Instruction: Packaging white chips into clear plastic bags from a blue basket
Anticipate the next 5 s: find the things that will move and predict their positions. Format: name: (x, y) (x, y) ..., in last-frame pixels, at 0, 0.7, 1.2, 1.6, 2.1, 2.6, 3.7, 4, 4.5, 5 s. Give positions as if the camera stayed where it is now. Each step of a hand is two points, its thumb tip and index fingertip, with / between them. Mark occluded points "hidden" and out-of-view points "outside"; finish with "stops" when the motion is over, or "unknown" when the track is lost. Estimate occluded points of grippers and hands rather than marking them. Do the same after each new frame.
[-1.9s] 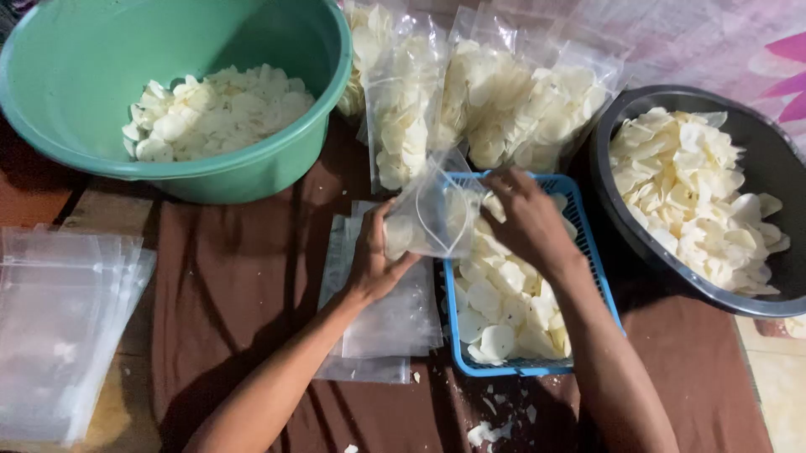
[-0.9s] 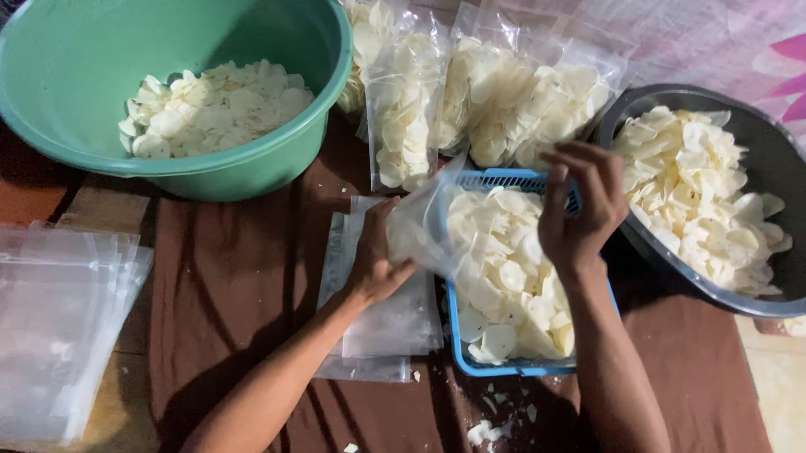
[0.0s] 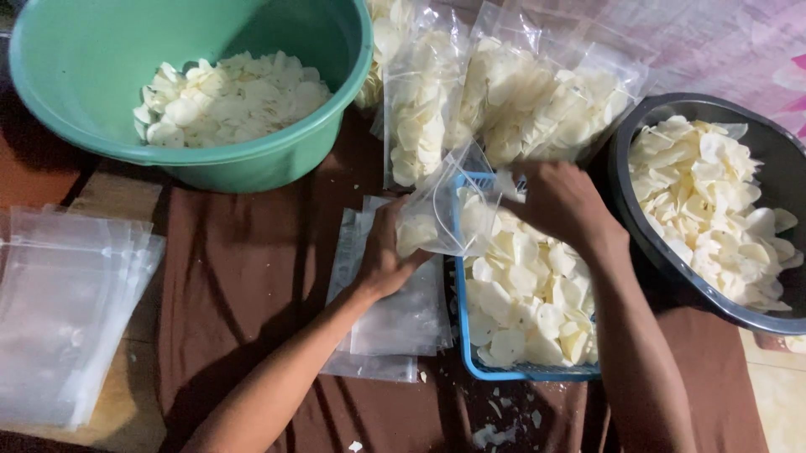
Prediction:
clear plastic zip bag: (446, 214) (440, 240) (444, 212) (444, 219) (445, 211) stops
left hand: (434, 248)/(410, 199) (442, 265)/(420, 202) (437, 252)/(413, 200) (444, 252)/(415, 199) (433, 251)/(412, 200) stops
right hand: (495, 200)/(508, 175) (515, 162)/(518, 144) (493, 225)/(499, 194) (501, 233)/(504, 156) (479, 222)/(485, 202) (501, 190)/(506, 184) (482, 214)/(498, 209) (507, 179)/(506, 176) (526, 183)/(482, 180) (522, 199)/(517, 187)

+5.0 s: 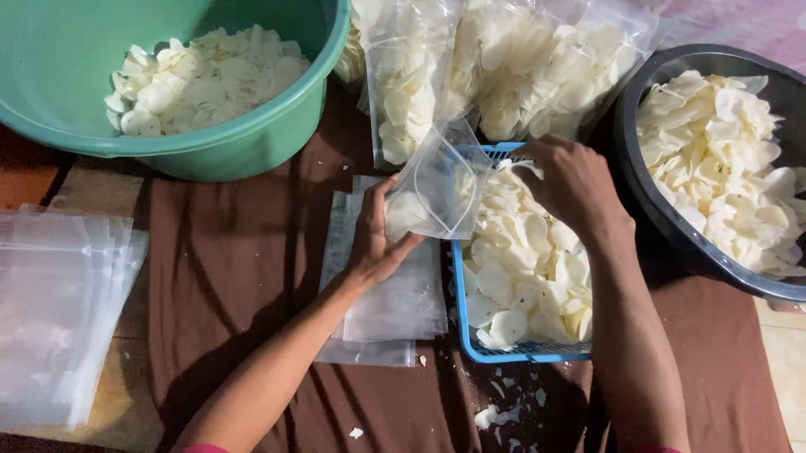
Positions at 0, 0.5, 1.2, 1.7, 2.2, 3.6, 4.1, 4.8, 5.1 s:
right hand: (522, 171)/(516, 158) (520, 180)/(519, 165) (518, 184)/(516, 178) (489, 201)/(499, 172) (554, 118)/(555, 112) (516, 166)/(488, 172) (516, 142)/(508, 132) (503, 159)/(513, 168) (517, 121)/(521, 128)

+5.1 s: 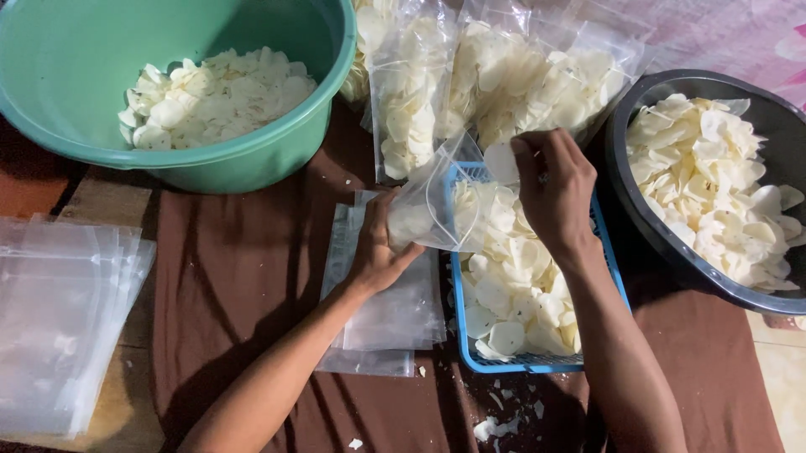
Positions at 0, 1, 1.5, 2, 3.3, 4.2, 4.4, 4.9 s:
clear plastic zip bag: (438, 204) (441, 203) (442, 203) (426, 223) (438, 199) stops
left hand: (429, 240)/(404, 191) (427, 239)/(402, 192) (428, 239)/(402, 191) (417, 252)/(398, 188) (427, 239)/(404, 192) stops
right hand: (512, 140)/(517, 147) (500, 197)/(504, 190) (505, 175)/(497, 177) (526, 184)/(513, 195) (498, 173)/(502, 135) (499, 203)/(499, 182) (501, 203)/(503, 195) (518, 206)/(504, 193)

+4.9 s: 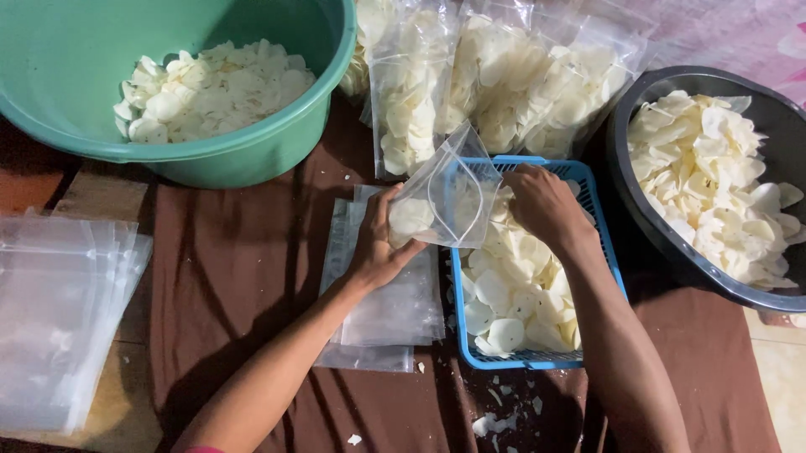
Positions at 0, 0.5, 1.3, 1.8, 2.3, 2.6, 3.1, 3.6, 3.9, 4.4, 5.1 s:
clear plastic zip bag: (443, 195) (441, 197) (444, 196) (446, 200) (434, 215) (424, 189) (410, 159) (409, 166) (414, 180) (422, 187) (445, 205)
left hand: (431, 239)/(404, 187) (427, 236)/(403, 185) (432, 239)/(405, 189) (432, 240)/(406, 187) (431, 251)/(411, 190) (429, 237)/(400, 184) (426, 222)/(400, 180) (434, 235)/(402, 183) (437, 236)/(404, 182) (441, 240)/(408, 180) (440, 248)/(408, 185)
right hand: (520, 202)/(505, 189) (531, 145)/(542, 165) (493, 198)/(502, 188) (559, 166)/(556, 186) (557, 166)/(538, 202) (521, 151)/(519, 187) (483, 229)/(499, 193) (498, 207)/(502, 186) (499, 192)/(511, 186) (492, 209)/(489, 183) (514, 169)/(524, 167)

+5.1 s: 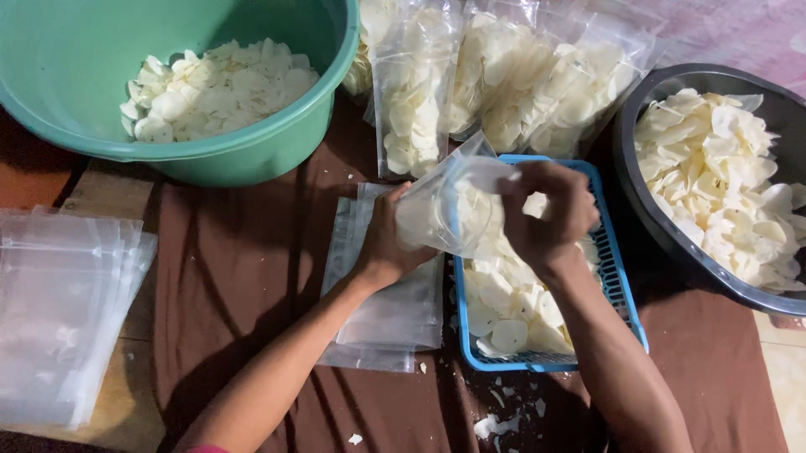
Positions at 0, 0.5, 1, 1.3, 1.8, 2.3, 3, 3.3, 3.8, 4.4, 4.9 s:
right hand: (516, 169)/(526, 168) (498, 181)/(499, 164) (514, 151)/(521, 163) (500, 179)/(502, 200) (475, 232)/(466, 202) (523, 173)/(570, 115) (501, 197)/(505, 188) (515, 137)/(514, 132) (536, 159)/(501, 142) (482, 177)/(490, 169) (521, 171)/(479, 166)

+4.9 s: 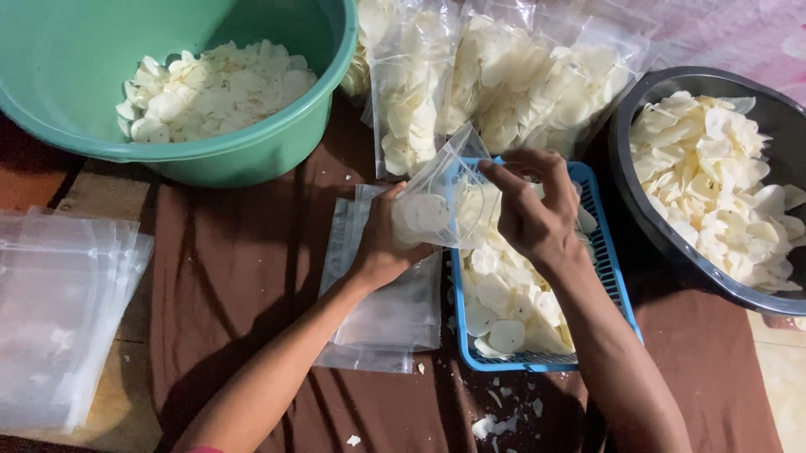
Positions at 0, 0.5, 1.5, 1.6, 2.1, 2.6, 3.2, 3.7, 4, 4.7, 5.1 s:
left hand: (438, 246)/(405, 185) (432, 237)/(389, 179) (430, 238)/(399, 184) stops
right hand: (521, 169)/(479, 164) (510, 160)/(516, 164) (505, 178)/(499, 160) (530, 141)/(512, 133) (532, 147)/(510, 135) (488, 193)/(501, 188) (520, 135)/(513, 131) (519, 141)/(493, 121) (484, 195)/(486, 199) (560, 140)/(542, 131) (519, 157)/(495, 144)

